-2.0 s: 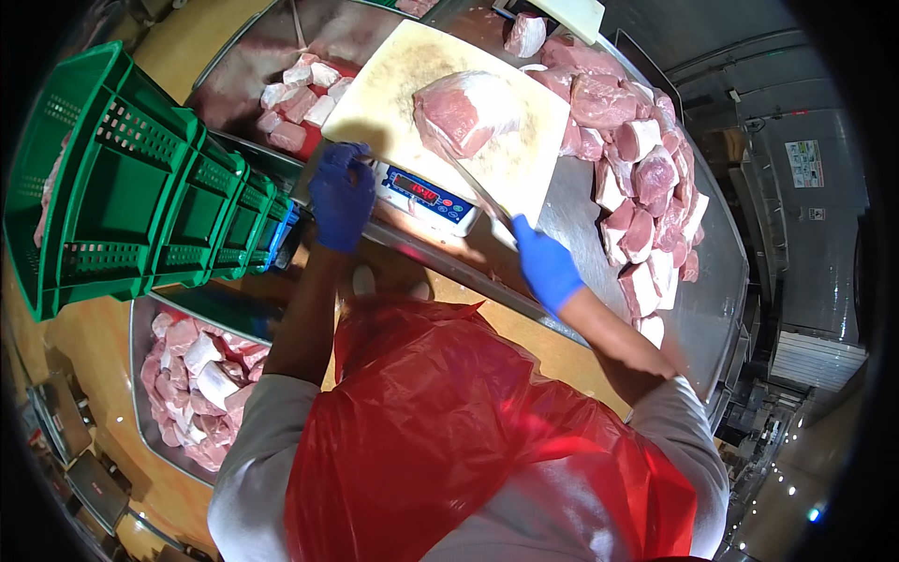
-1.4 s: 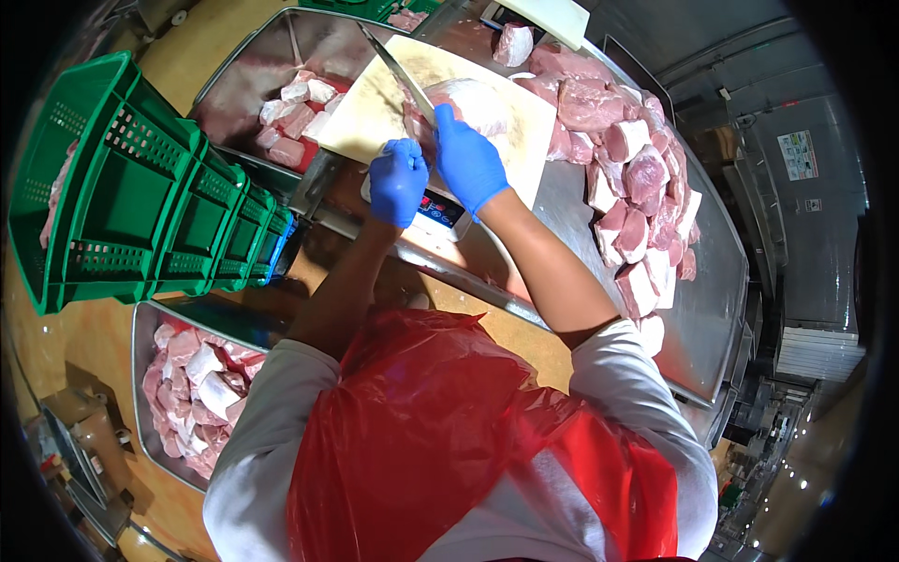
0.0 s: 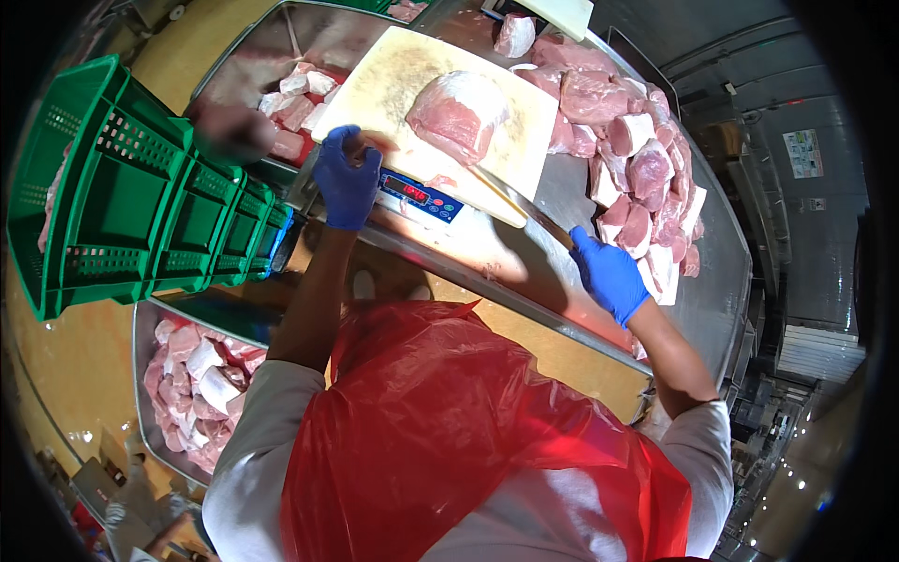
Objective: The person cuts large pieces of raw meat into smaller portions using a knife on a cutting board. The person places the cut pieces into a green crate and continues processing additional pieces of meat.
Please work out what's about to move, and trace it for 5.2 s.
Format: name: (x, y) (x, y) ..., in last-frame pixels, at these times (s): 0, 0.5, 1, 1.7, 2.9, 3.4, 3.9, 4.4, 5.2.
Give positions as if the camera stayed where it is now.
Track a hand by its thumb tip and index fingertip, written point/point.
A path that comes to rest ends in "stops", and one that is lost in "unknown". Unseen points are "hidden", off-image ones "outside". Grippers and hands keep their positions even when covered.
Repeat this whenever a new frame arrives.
large black-handled knife: (548, 225) (531, 176) (543, 188) (562, 150) (523, 210) (449, 156) (534, 180) (519, 137) (485, 148)
rounded pork chunk with fat cap: (458, 115) (458, 115) (458, 115) (464, 116) (436, 116) stops
small pork trimming: (377, 142) (429, 159) (183, 106) hidden hidden hidden hidden hidden hidden
small pork trimming: hidden hidden hidden hidden (386, 161) (389, 179) hidden hidden hidden
small pork trimming: hidden hidden hidden hidden hidden (440, 161) (440, 161) (447, 159) (130, 121)
left hand: (369, 147)/(358, 131) (431, 180)/(440, 154) (199, 106)/(189, 90) (474, 144)/(496, 87) (380, 168)/(371, 158) (393, 179)/(391, 175) unknown
right hand: (574, 254)/(573, 239) (530, 214)/(542, 201) (542, 215)/(550, 212) (551, 175)/(556, 171) (557, 234)/(553, 219) (491, 187)/(478, 167) (544, 212)/(552, 202) (522, 175)/(533, 170) (504, 185)/(507, 168)

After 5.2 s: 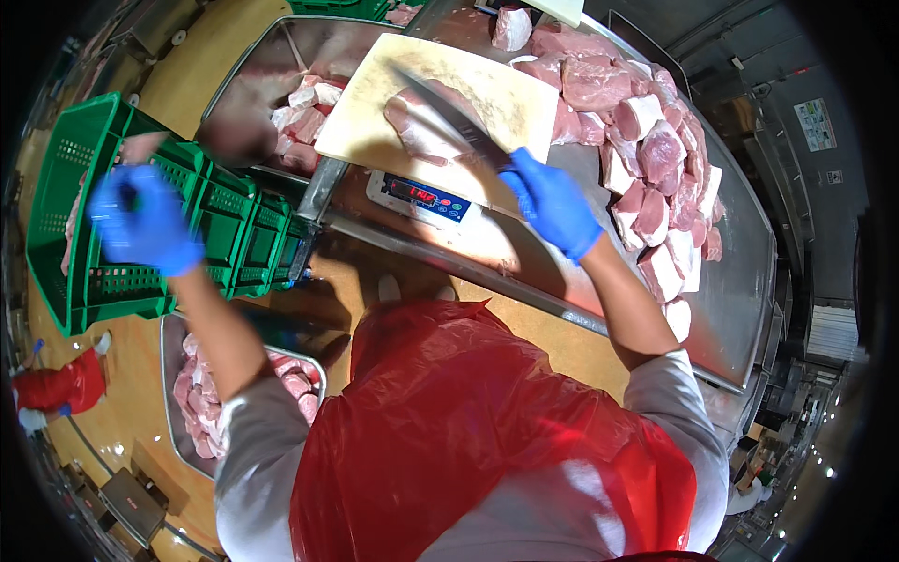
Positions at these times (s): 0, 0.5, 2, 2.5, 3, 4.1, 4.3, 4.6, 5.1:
large black-handled knife: (485, 145) (556, 136) (461, 203) (472, 212) (558, 206) (554, 164) (497, 129) (433, 152) (605, 166)
small pork trimming: hidden hidden (395, 135) (292, 139) hidden hidden hidden hidden hidden
small pork trimming: hidden hidden hidden hidden hidden hidden hidden (453, 171) (102, 181)
left hand: (133, 170)/(129, 167) (476, 145)/(462, 105) (369, 150)/(365, 151) (281, 139)/(289, 136) (80, 161)/(78, 161) (437, 178)/(431, 173) (455, 176)/(455, 169) (448, 187)/(446, 175) (102, 191)/(94, 195)
right hand: (507, 180)/(508, 163) (555, 169)/(563, 164) (484, 242)/(487, 221) (491, 246)/(497, 230) (546, 238)/(549, 232) (579, 185)/(583, 177) (517, 158)/(522, 151) (472, 163)/(461, 153) (609, 197)/(614, 188)

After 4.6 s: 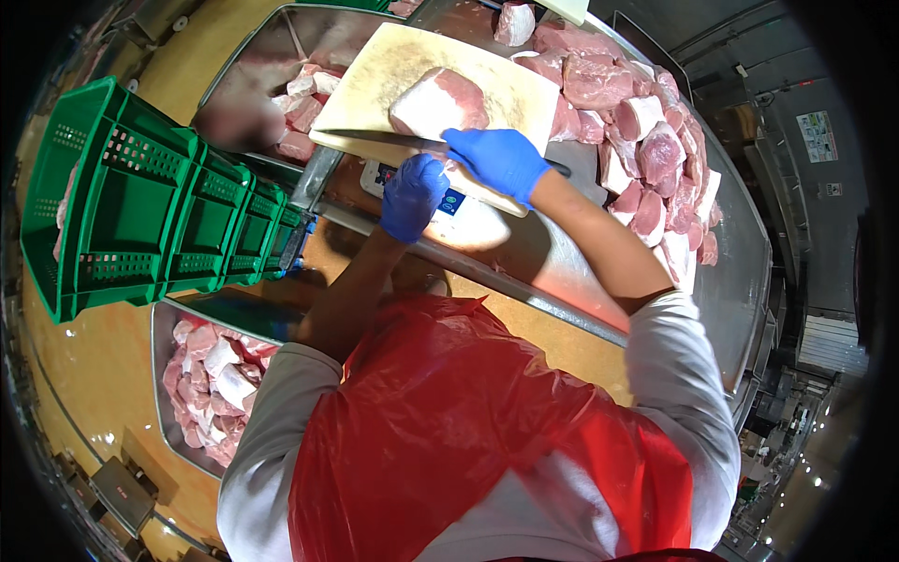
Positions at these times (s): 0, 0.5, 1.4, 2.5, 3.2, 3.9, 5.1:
large black-handled knife: (428, 145) (602, 164) (586, 211) (491, 212) (413, 108) (440, 166) (547, 184)
rounded pork chunk with fat cap: (440, 108) (440, 108) (435, 114) (448, 137) (430, 120) (442, 125) (442, 125)
small pork trimming: (448, 164) (94, 168) hidden hidden hidden hidden hidden
left hand: (442, 180)/(441, 168) (94, 178)/(86, 182) (396, 109)/(424, 102) (385, 158)/(377, 151) (403, 157)/(399, 150) (398, 185)/(392, 181) (144, 90)/(131, 59)
right hand: (468, 157)/(457, 147) (606, 196)/(611, 186) (577, 239)/(579, 239) (517, 251)/(520, 237) (425, 145)/(434, 134) (454, 214)/(460, 197) (540, 222)/(546, 220)

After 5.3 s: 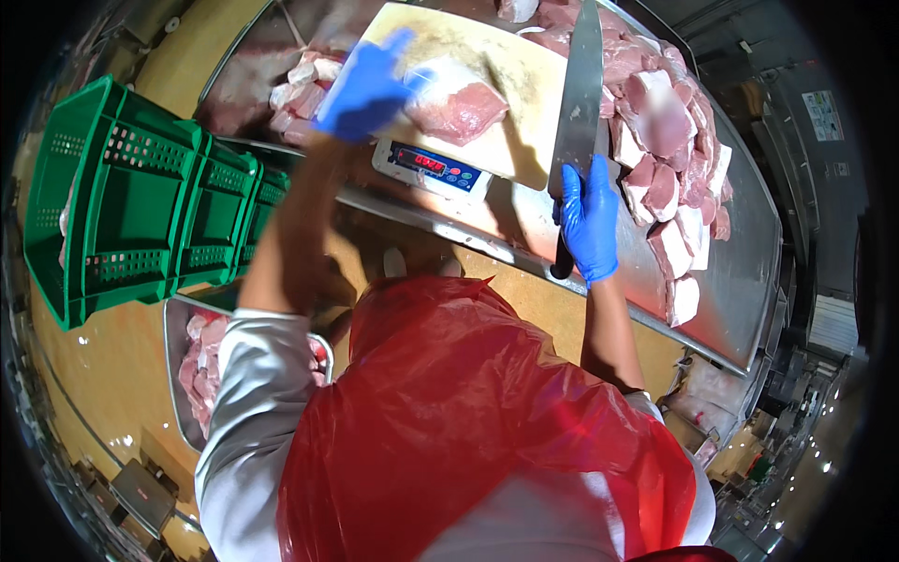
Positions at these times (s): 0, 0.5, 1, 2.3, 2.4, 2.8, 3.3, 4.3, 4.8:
large black-handled knife: (576, 133) (581, 175) (420, 110) (472, 111) (536, 90) (445, 43) (608, 153) (637, 343) (644, 300)
rounded pork chunk with fat cap: (455, 103) (445, 98) (450, 93) (450, 96) (450, 96) (394, 63) hidden hidden hidden
oblong pork loin piece with white fat: (662, 191) (662, 191) (662, 191) (662, 191) (662, 191) (662, 191) (662, 191) (637, 165) (595, 183)
small pork trimming: hidden hidden hidden (290, 173) (96, 179) hidden hidden hidden hidden
left hand: (413, 72)/(401, 37) (400, 100)/(409, 90) (427, 142)/(421, 144) (299, 153)/(281, 145) (119, 175)/(102, 180) (91, 237)/(82, 224) (381, 164)/(390, 149) (621, 179)/(637, 147) (572, 200)/(581, 185)
right hand: (562, 174)/(569, 168) (570, 205)/(574, 202) (454, 141)/(458, 128) (496, 133)/(494, 121) (533, 125)/(530, 123) (457, 28)/(443, 26) (602, 171)/(597, 171) (632, 344)/(626, 342) (638, 310)/(631, 310)

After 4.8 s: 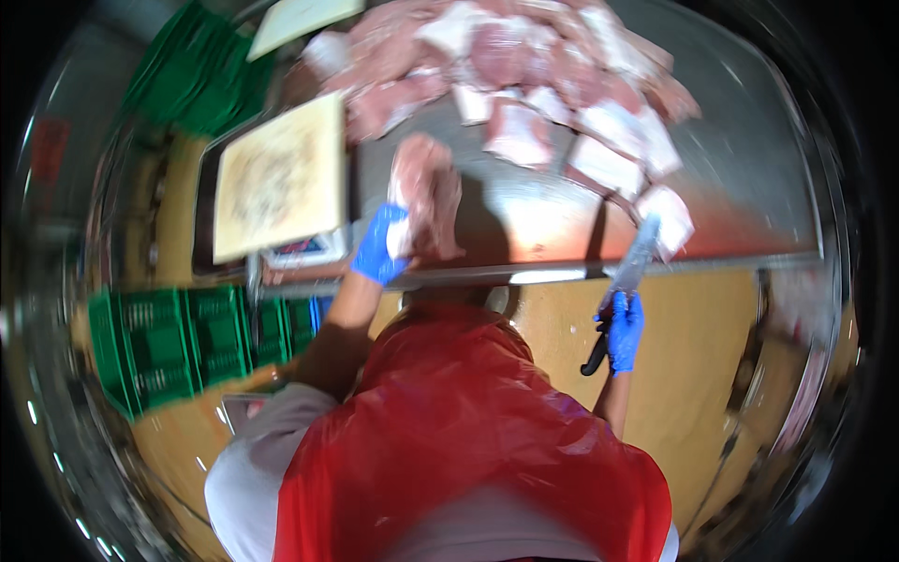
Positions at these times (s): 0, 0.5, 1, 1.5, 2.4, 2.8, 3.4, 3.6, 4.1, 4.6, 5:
large black-handled knife: (625, 281) (454, 190) (240, 238) (288, 275) (278, 268) (271, 206) (218, 224) (252, 254) (247, 259) (291, 273) (244, 243)
oblong pork loin piece with white fat: (424, 197) (230, 212) (233, 212) (233, 216) (197, 252) (197, 252) (221, 219) (234, 219) stops
small pork trimming: hidden hidden hidden (244, 237) (210, 278) (101, 372) hidden hidden hidden hidden hidden
small pork trimming: hidden hidden hidden hidden hidden hidden hidden hidden (225, 247) (201, 281) (102, 390)
left hand: (416, 229)/(427, 202) (296, 265)/(289, 251) (235, 233)/(228, 233) (239, 246)/(241, 252) (209, 278)/(209, 281) (91, 368)/(83, 370) (229, 259)/(212, 255) (226, 264)/(213, 261) (230, 245)/(222, 245) (199, 281)/(196, 287) (95, 396)/(92, 395)
right hand: (619, 299)/(613, 302) (451, 225)/(458, 225) (260, 264)/(257, 255) (318, 307)/(313, 284) (305, 292)/(302, 275) (276, 233)/(282, 224) (242, 245)/(238, 230) (279, 275)/(273, 259) (274, 292)/(267, 270) (321, 299)/(316, 280) (262, 253)/(264, 240)

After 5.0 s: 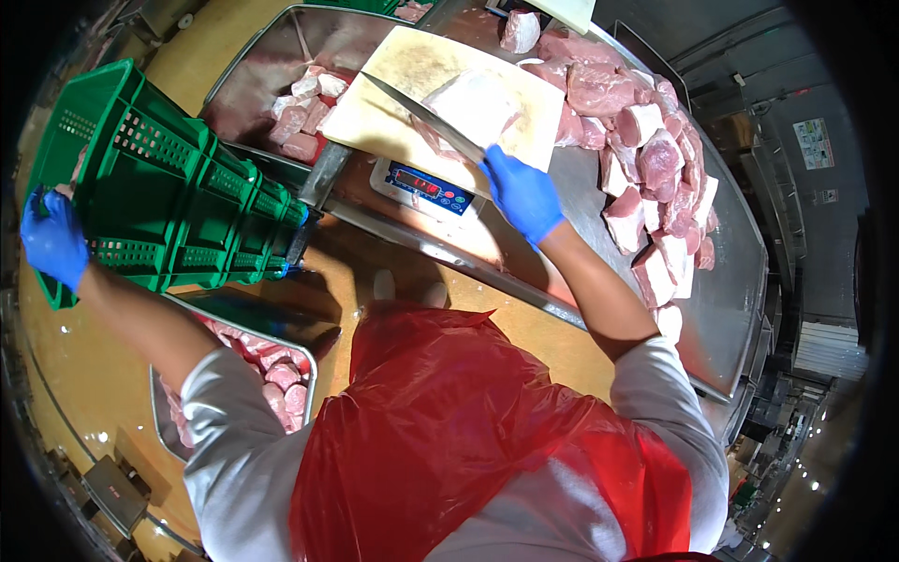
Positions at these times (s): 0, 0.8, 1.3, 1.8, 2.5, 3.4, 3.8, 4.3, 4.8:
large black-handled knife: (464, 145) (541, 159) (482, 162) (588, 172) (553, 98) (546, 213) (427, 122) (548, 206) (523, 100)
small pork trimming: hidden hidden (459, 180) (55, 198) hidden hidden hidden hidden hidden
small pork trimming: hidden hidden hidden hidden hidden hidden (421, 149) (92, 145) hidden
left hand: (49, 196)/(42, 194) (478, 183)/(477, 158) (461, 197)/(459, 188) (62, 179)/(44, 171) (418, 116)/(408, 117) (409, 155)/(401, 135) (427, 157)/(422, 153) (97, 151)/(86, 156) (436, 92)/(438, 79)
right hand: (484, 169)/(491, 160) (556, 197)/(565, 188) (510, 179)/(506, 168) (583, 198)/(581, 193) (540, 102)/(533, 103) (569, 249)/(569, 233) (451, 162)/(453, 142) (555, 244)/(563, 238) (512, 111)/(508, 111)

